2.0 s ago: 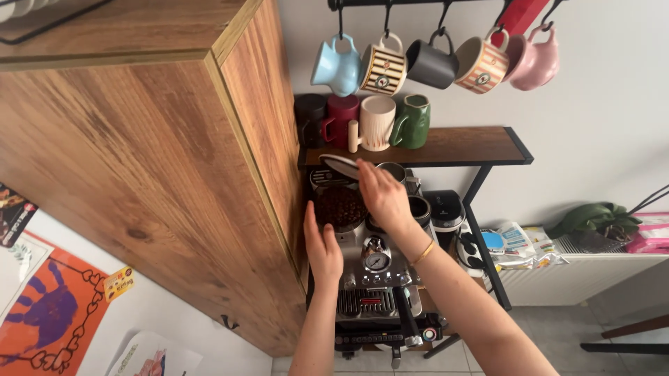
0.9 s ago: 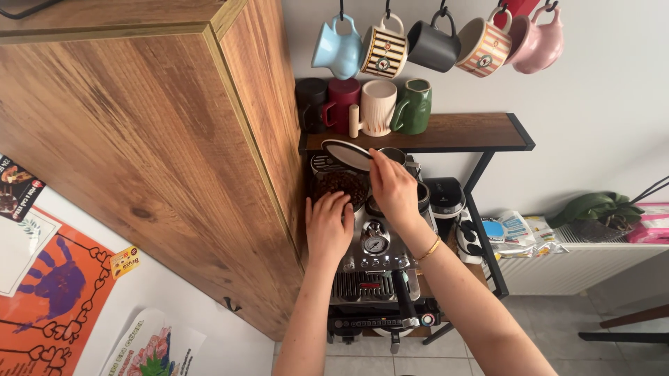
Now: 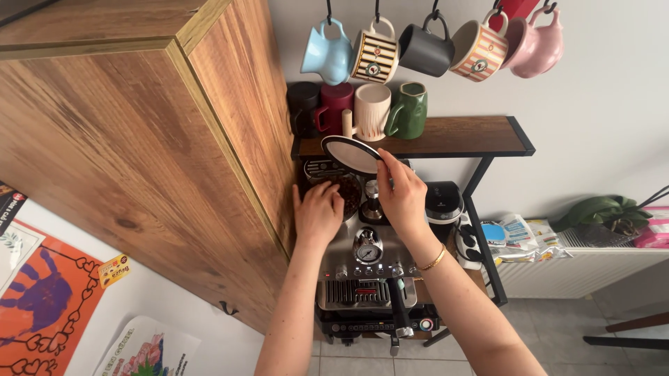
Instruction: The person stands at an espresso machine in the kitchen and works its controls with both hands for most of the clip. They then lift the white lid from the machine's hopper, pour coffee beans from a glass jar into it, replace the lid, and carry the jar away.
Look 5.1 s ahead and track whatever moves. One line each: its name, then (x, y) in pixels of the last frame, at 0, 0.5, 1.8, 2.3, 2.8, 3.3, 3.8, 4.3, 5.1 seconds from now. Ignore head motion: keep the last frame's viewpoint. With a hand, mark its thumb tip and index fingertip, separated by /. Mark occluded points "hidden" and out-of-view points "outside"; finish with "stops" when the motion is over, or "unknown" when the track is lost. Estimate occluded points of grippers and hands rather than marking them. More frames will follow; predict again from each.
white hopper lid with black rim: (351, 155) (346, 162) (343, 165) (341, 164) (340, 165) (364, 154) (487, 262) (446, 291) (452, 289)
left hand: (336, 193)/(336, 186) (332, 211)/(333, 204) (348, 204)/(342, 192) (332, 208)/(328, 196) (339, 212)/(336, 198) (344, 215)/(337, 187) (465, 300)/(455, 269) (438, 310)/(421, 291) (413, 347)/(402, 323)
right hand: (380, 163)/(381, 151) (375, 168)/(376, 157) (372, 170)/(373, 159) (371, 170)/(370, 159) (370, 171)/(369, 160) (398, 163)/(401, 151) (520, 279)/(516, 273) (467, 300)/(464, 299) (424, 340)/(425, 325)

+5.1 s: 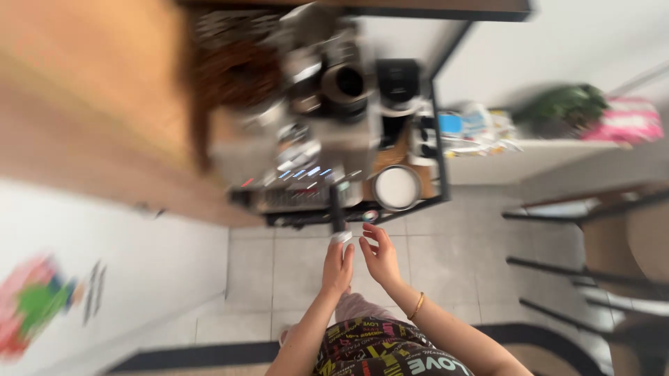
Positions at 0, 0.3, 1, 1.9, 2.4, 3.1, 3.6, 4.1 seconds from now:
left hand: (350, 245)/(341, 223) (229, 344)/(212, 323) outside outside outside outside outside outside
right hand: (362, 238)/(364, 224) (254, 313)/(252, 292) outside outside outside outside outside outside

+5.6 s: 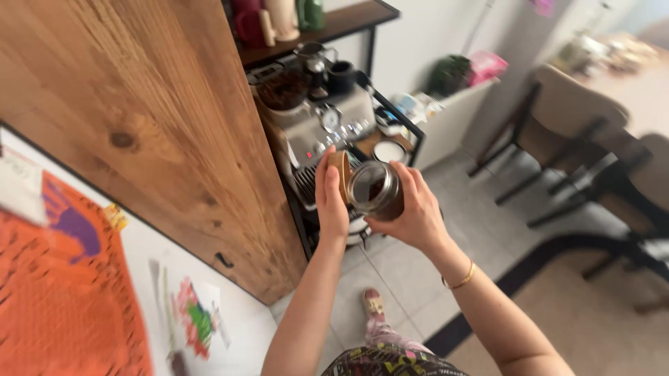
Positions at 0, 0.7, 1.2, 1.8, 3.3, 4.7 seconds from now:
glass jar of coffee beans: (378, 192) (343, 88) (348, 84) (348, 76) (350, 74) (352, 131)
round wooden jar lid: (340, 175) (275, 99) (270, 93) (270, 88) (273, 89) (314, 87)
left hand: (327, 169)/(331, 149) (265, 97)/(259, 93) (262, 91)/(256, 88) (263, 87)/(256, 84) (265, 87)/(259, 84) (308, 89)/(296, 77)
right hand: (367, 219)/(393, 160) (315, 96)/(311, 51) (315, 90)/(316, 54) (313, 84)/(314, 52) (316, 82)/(317, 52) (337, 140)/(331, 83)

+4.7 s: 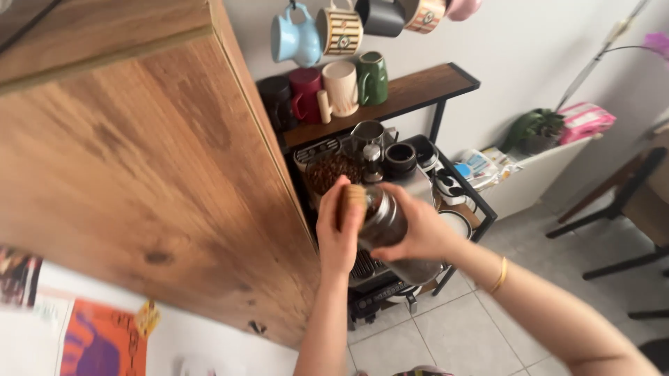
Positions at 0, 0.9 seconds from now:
glass jar of coffee beans: (397, 238) outside
round wooden jar lid: (353, 207) outside
left hand: (348, 202)/(337, 180) outside
right hand: (376, 259)/(376, 187) outside

